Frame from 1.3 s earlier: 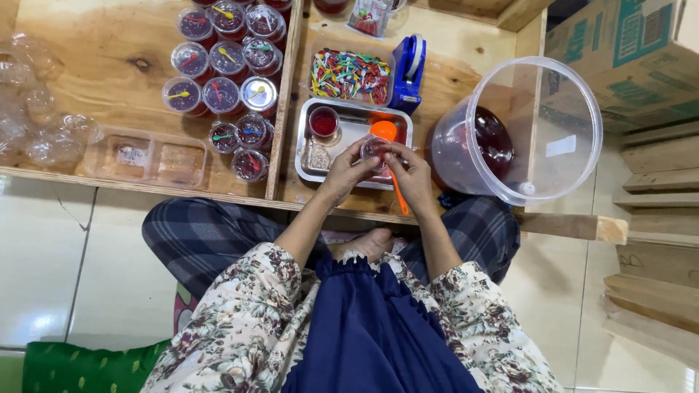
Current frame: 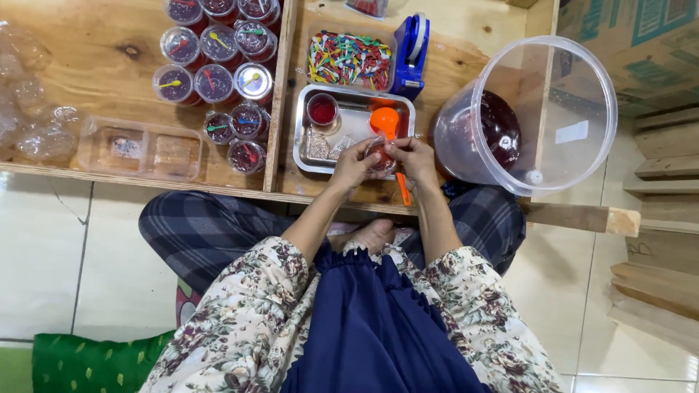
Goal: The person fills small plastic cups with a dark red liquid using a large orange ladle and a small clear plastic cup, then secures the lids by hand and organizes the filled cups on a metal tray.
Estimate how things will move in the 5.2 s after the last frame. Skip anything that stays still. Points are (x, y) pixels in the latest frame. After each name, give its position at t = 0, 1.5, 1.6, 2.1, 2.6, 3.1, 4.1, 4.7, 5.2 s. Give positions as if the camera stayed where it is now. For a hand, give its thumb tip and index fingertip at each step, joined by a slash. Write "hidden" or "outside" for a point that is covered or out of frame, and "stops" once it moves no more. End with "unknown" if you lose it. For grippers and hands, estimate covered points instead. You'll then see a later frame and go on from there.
clear lidded cup of red liquid: (380, 156) (374, 154) (375, 155) (370, 156) (339, 138) (316, 126) (323, 125) (261, 122) (217, 100)
left hand: (382, 152)/(377, 133) (371, 142)/(372, 131) (372, 142)/(371, 130) (367, 153)/(361, 132) (340, 134)/(332, 117) (314, 130)/(305, 111) (326, 123)/(317, 106) (265, 124)/(254, 106) (217, 106)/(205, 87)
right hand: (387, 145)/(393, 142) (374, 155)/(384, 142) (376, 154)/(386, 142) (375, 151)/(383, 144) (355, 110)/(359, 100) (349, 96)/(338, 86) (323, 121)/(319, 116) (274, 117)/(253, 111) (219, 97)/(195, 86)

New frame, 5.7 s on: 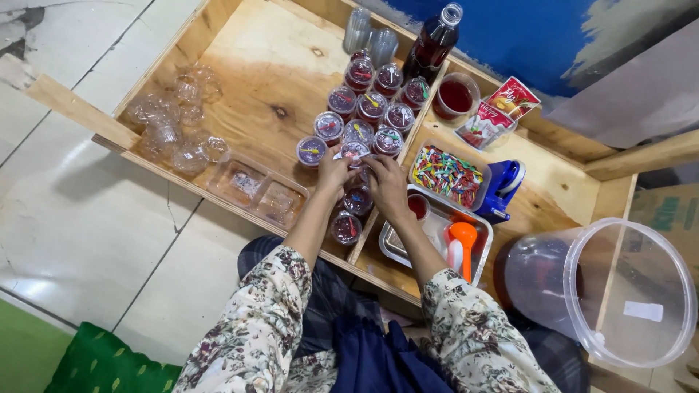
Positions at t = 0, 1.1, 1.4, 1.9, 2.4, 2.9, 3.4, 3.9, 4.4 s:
clear lidded cup of red liquid: (354, 157) (364, 133) (363, 133) (370, 136) (377, 134) stops
clear plastic cup with hinged lid: (435, 249) (435, 249) (435, 249) (435, 249) (435, 249) (457, 261) (477, 268) (493, 265) (462, 254)
large orange ladle: (466, 251) (466, 251) (466, 251) (466, 251) (466, 251) (466, 251) (467, 257) (474, 256) (615, 277)
tiny white plastic spoon: (354, 154) (365, 130) (364, 129) (371, 130) (379, 132) stops
left hand: (350, 158)/(341, 143) (356, 137)/(354, 126) (356, 135)/(350, 124) (382, 145)/(383, 130) (422, 235)/(429, 229) (428, 259)/(423, 258) (454, 244)/(457, 241) (478, 244)/(474, 236) (450, 246)/(448, 233)
right hand: (369, 171)/(362, 161) (368, 152)/(367, 137) (372, 156)/(370, 138) (436, 191)/(435, 179) (434, 245)/(442, 240) (463, 263)/(467, 253) (466, 286)/(478, 275) (479, 289)/(483, 277) (628, 324)/(632, 309)

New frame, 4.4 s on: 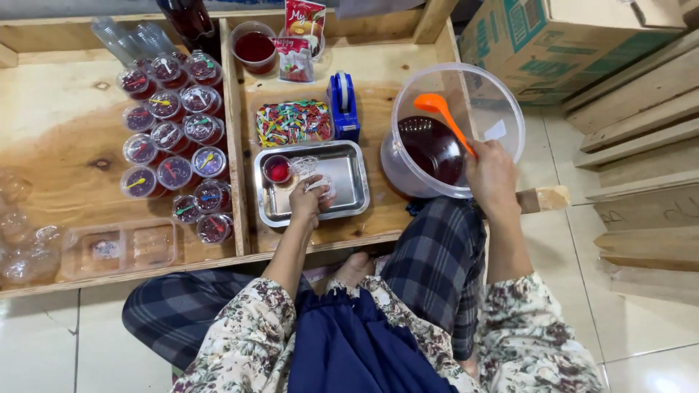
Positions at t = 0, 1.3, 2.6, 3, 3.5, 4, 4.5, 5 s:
clear plastic cup with hinged lid: (320, 190) (348, 181) (356, 184) (358, 186) (350, 188) stops
large orange ladle: (452, 124) (439, 166) (427, 121) (441, 173) (421, 128) (420, 163) (427, 139) (414, 153)
left hand: (323, 187)/(317, 177) (335, 160)/(345, 165) (344, 163)/(352, 171) (345, 164)/(355, 173) (337, 165)/(348, 174) stops
right hand: (468, 158)/(466, 144) (456, 154)/(454, 155) (448, 122)/(447, 126) (450, 156)/(449, 160) (440, 129)/(438, 133) (434, 156)/(429, 159) (448, 134)/(446, 139) (429, 151)/(428, 154)

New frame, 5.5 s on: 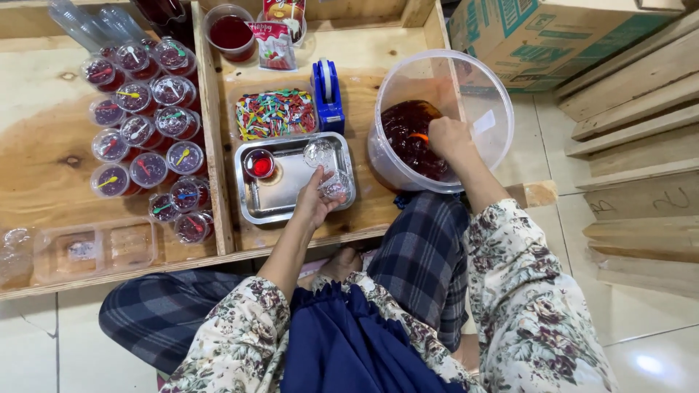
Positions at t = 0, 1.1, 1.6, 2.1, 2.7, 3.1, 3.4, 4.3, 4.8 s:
clear plastic cup with hinged lid: (334, 187) (333, 187) (341, 178) (352, 156) (339, 159) (336, 160) (338, 158) (326, 171) (334, 171)
large orange ladle: (422, 136) (446, 112) (446, 111) (459, 105) (391, 148) (362, 179) (436, 145) (417, 142) (446, 121)
left hand: (319, 165)/(331, 172) (318, 167)/(330, 174) (327, 157)/(338, 165) (337, 131)/(349, 140) (324, 135)/(334, 141) (315, 139)/(327, 142) (315, 141)/(328, 144) (310, 152)/(317, 155) (314, 146)/(329, 154)
right hand: (439, 135)/(438, 139) (457, 91)/(458, 95) (503, 86)/(490, 97) (544, 71)/(527, 86) (434, 145)/(423, 148) (384, 210)/(381, 205) (515, 166)/(491, 168) (453, 118)/(446, 120) (520, 102)/(507, 99)

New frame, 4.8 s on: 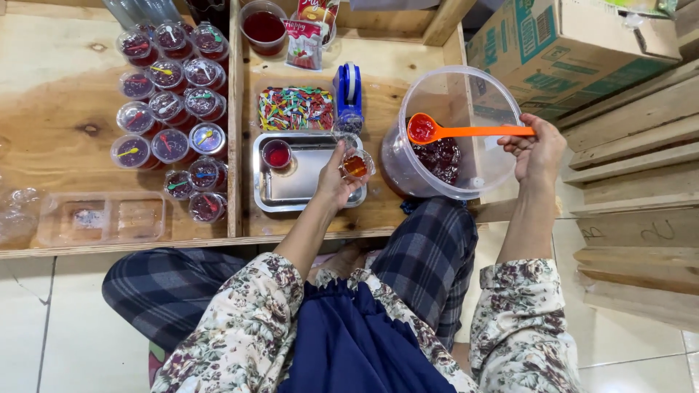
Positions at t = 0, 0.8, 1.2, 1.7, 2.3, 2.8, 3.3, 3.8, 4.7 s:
clear plastic cup with hinged lid: (355, 166) (349, 150) (331, 154) (318, 153) (313, 156) (319, 165) (329, 172) (336, 168) (343, 178)
large orange ladle: (467, 131) (417, 135) (392, 146) (360, 163) (370, 158) (353, 175) (363, 183) stops
left hand: (341, 139)/(351, 149) (329, 125)/(342, 136) (310, 128)/(326, 140) (294, 127)/(313, 139) (290, 133)/(306, 143) (290, 146)/(310, 153) (304, 149)/(325, 157) (338, 163)/(334, 155) (344, 177)/(336, 162)
right hand: (541, 120)/(528, 116) (491, 122)/(477, 114) (459, 146)/(445, 134) (410, 198)/(401, 179) (399, 192)/(396, 174) (355, 229)/(351, 213) (346, 153)/(329, 132) (364, 173)/(343, 171) (351, 170)/(352, 165)

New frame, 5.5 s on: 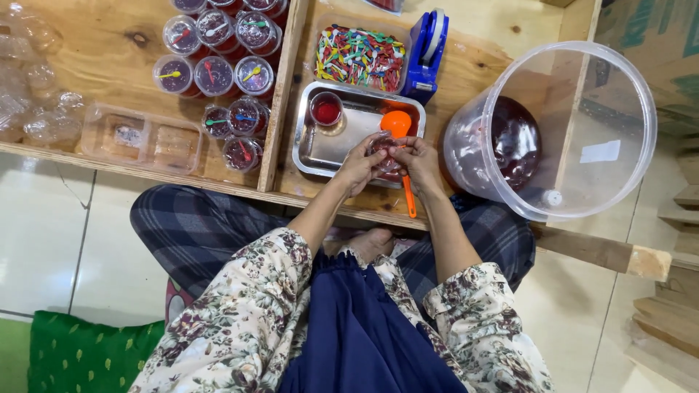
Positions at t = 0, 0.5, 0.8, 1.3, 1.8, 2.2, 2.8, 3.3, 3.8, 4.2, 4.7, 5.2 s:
left hand: (387, 151)/(385, 132) (385, 151)/(383, 134) (390, 151)/(391, 134) (389, 149)/(390, 135) (383, 145)/(384, 135) (386, 145)/(384, 135) (382, 149)/(377, 140) (375, 146)/(372, 139) (381, 148)/(376, 133) (383, 143)/(378, 133) (387, 147)/(378, 133) (395, 154)/(388, 138)

